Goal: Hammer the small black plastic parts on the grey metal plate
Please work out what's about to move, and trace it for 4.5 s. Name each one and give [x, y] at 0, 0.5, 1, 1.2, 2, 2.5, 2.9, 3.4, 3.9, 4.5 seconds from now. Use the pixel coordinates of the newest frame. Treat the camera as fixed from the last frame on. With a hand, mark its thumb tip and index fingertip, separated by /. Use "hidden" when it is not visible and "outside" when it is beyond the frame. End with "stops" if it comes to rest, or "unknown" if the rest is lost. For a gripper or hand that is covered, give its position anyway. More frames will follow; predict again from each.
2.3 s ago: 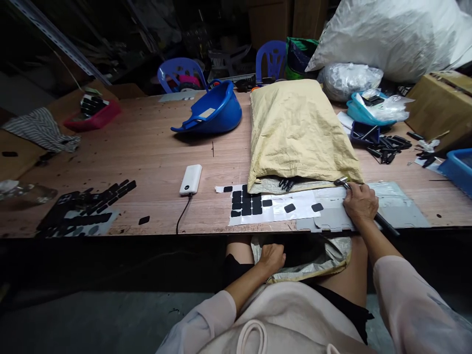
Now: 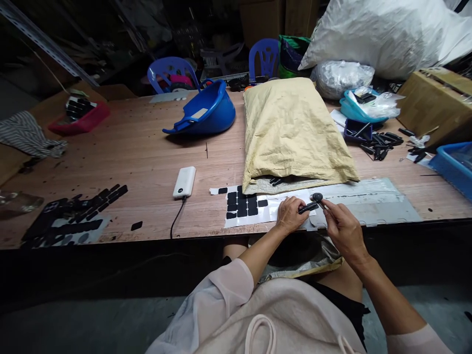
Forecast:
small metal hammer with black handle: [336, 223] [359, 201] [360, 202] [361, 201] [360, 202] [359, 202] [359, 201] [360, 206] [340, 230] [338, 226]
small black plastic part: [308, 207] [308, 208] [310, 228] [296, 255] hidden hidden hidden hidden hidden hidden
small black plastic part: hidden hidden hidden hidden hidden [279, 188] [307, 207] stops
left hand: [306, 211]/[305, 209] [306, 212]/[305, 209] [308, 233]/[307, 228] [294, 260]/[295, 254] [283, 182]/[282, 182] [278, 191]/[278, 189] [305, 212]/[304, 208] stops
right hand: [325, 212]/[318, 201] [343, 185]/[340, 178] [343, 184]/[345, 179] [343, 184]/[345, 179] [343, 184]/[345, 180] [343, 185]/[344, 180] [343, 185]/[344, 180] [345, 189]/[343, 182] [328, 215]/[321, 204] [326, 210]/[320, 200]

